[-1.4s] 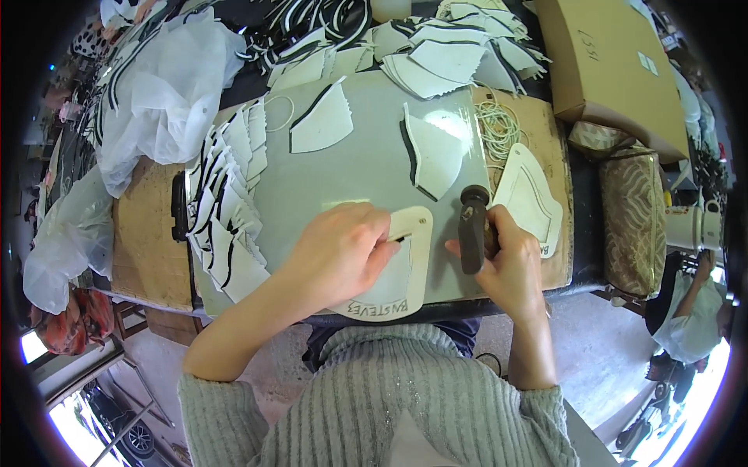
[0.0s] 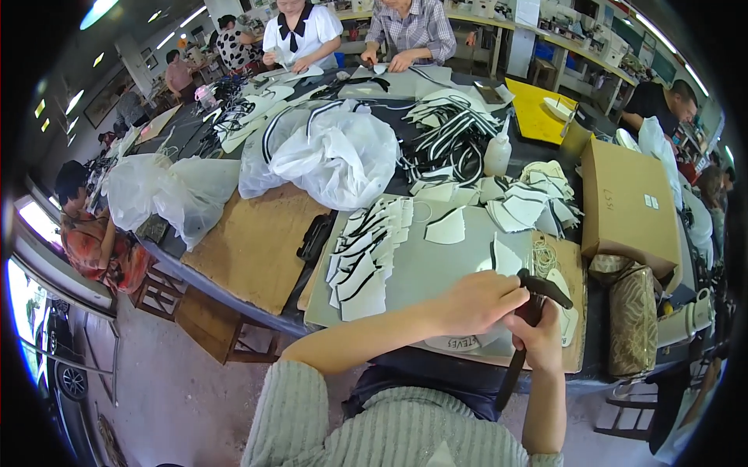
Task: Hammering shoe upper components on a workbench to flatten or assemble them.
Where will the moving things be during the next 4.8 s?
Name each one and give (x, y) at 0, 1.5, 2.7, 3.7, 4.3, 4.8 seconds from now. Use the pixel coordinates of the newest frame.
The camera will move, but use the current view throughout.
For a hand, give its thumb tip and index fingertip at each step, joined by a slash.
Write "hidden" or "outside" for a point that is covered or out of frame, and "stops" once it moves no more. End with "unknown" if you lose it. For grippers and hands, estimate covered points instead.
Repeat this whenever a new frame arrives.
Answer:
hammer: (534, 306) (542, 304) (551, 308) (550, 306) (516, 315) (519, 313)
cream template labelled BNSTEVE3: (465, 340) (465, 340) (465, 340) (465, 340) (469, 316) (467, 316)
white shoe upper piece with black trim: hidden (485, 312) (368, 274) hidden (365, 270) (365, 270)
white shoe upper piece with black trim: (506, 257) (506, 257) (506, 257) (517, 260) (470, 306) (471, 313)
left hand: (502, 303)/(516, 294) (453, 265)/(468, 294) (375, 288)/(363, 243) (497, 269)/(502, 248) (454, 307)/(444, 302) (458, 320)/(453, 308)
right hand: (504, 312)/(515, 300) (503, 304)/(528, 295) (534, 302)/(533, 306) (534, 305)/(536, 302) (497, 318)/(497, 316) (505, 315)/(502, 310)

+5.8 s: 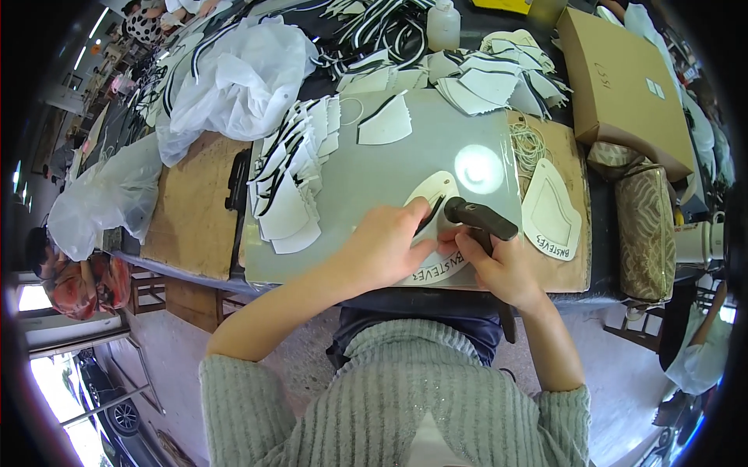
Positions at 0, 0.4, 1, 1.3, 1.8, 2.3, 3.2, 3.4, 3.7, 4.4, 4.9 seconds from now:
hammer: (482, 225) (481, 225) (493, 220) (491, 200) (469, 237) (483, 228) (467, 234) (469, 237) (475, 228) (471, 223) (480, 231)
white shoe upper piece with black trim: (430, 233) (425, 235) (430, 237) (440, 224) (431, 247) (438, 243) (435, 249) (434, 250) (431, 247) stops
left hand: (432, 243)/(417, 223) (406, 246)/(397, 215) (407, 248)/(402, 220) (416, 284)/(436, 250) (425, 251)/(426, 226) (429, 255)/(434, 233) (425, 261)/(429, 238) (422, 260)/(426, 236) (417, 260)/(424, 241) (411, 270)/(416, 248) (413, 270)/(418, 248)
right hand: (460, 239)/(454, 229) (457, 235)/(450, 222) (470, 226)/(469, 223) (477, 213)/(494, 215) (464, 245)/(477, 236) (469, 239)/(480, 228) (462, 246)/(473, 236) (463, 248)/(480, 239) (457, 243)/(477, 235) (451, 238)/(471, 232) (453, 253)/(463, 244)

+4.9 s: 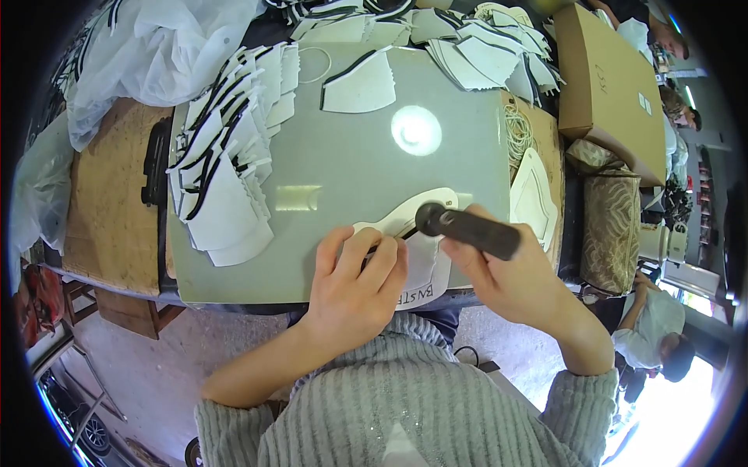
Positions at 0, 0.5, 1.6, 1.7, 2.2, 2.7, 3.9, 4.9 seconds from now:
hammer: (470, 230) (473, 206) (448, 235) (465, 235) (452, 236) (459, 230) (455, 245) (455, 241)
left hand: (390, 273)/(397, 248) (382, 264)/(395, 250) (394, 271)/(405, 244) (394, 270)/(405, 243) (384, 275)/(396, 246) (404, 240)/(398, 236) (390, 271)/(401, 246) (388, 271)/(401, 251)
right hand: (439, 254)/(447, 242) (457, 230)/(471, 220) (448, 252)/(452, 239) (451, 253)/(452, 239) (443, 250)/(460, 244) (456, 240)/(467, 225) (447, 258)/(457, 247) (446, 253)/(456, 244)

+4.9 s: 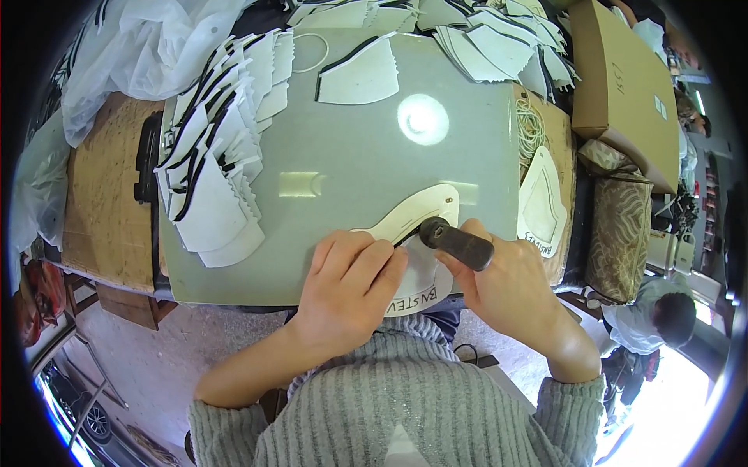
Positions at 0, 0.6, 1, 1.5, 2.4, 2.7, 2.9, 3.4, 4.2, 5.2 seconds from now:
hammer: (458, 243) (474, 253) (446, 244) (450, 240) (445, 249) (454, 246) (436, 251) (426, 260) (427, 281) (414, 271)
white shoe upper piece with black trim: (417, 265) (417, 267) (412, 269) (407, 270) (402, 270) (405, 272) (401, 273) (395, 276) (378, 277) (379, 283)
left hand: (386, 272)/(400, 254) (387, 287)/(395, 255) (386, 287)/(394, 255) (370, 273)/(384, 258) (373, 275)/(388, 256) (368, 278)/(384, 260) (369, 277)/(382, 259) (365, 276)/(374, 266) (363, 288)/(365, 270) (361, 281)/(347, 278)
right hand: (447, 255)/(459, 246) (445, 260)/(451, 249) (440, 261)/(447, 250) (435, 252)/(461, 251) (434, 263)/(446, 256) (432, 263)/(453, 256) (432, 267)/(438, 255) (431, 273)/(440, 258) (429, 279)/(442, 265) (408, 276)/(418, 263)

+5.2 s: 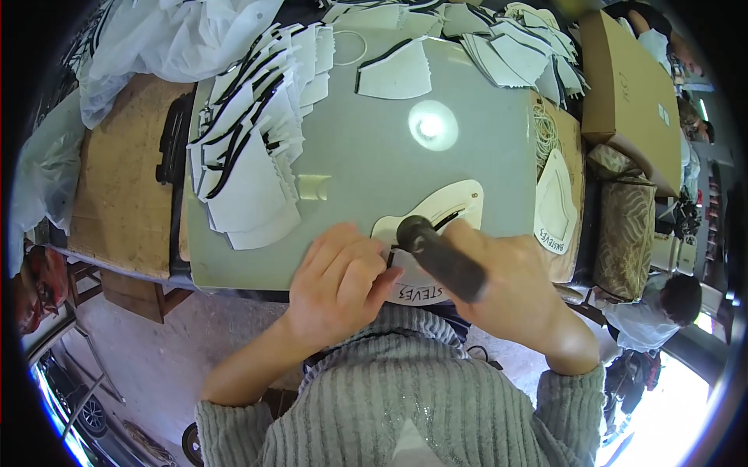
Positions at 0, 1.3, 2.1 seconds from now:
hammer: (444, 259) (526, 204) (502, 207)
cream template labelled BNSTEVE3: (430, 243) (426, 227) (414, 231)
white shoe upper piece with black trim: (414, 267) hidden (263, 202)
left hand: (390, 269)/(380, 263) (449, 276)/(472, 261) (421, 236)/(420, 234)
right hand: (438, 264)/(448, 252) (510, 197)/(506, 232) (488, 199)/(470, 213)

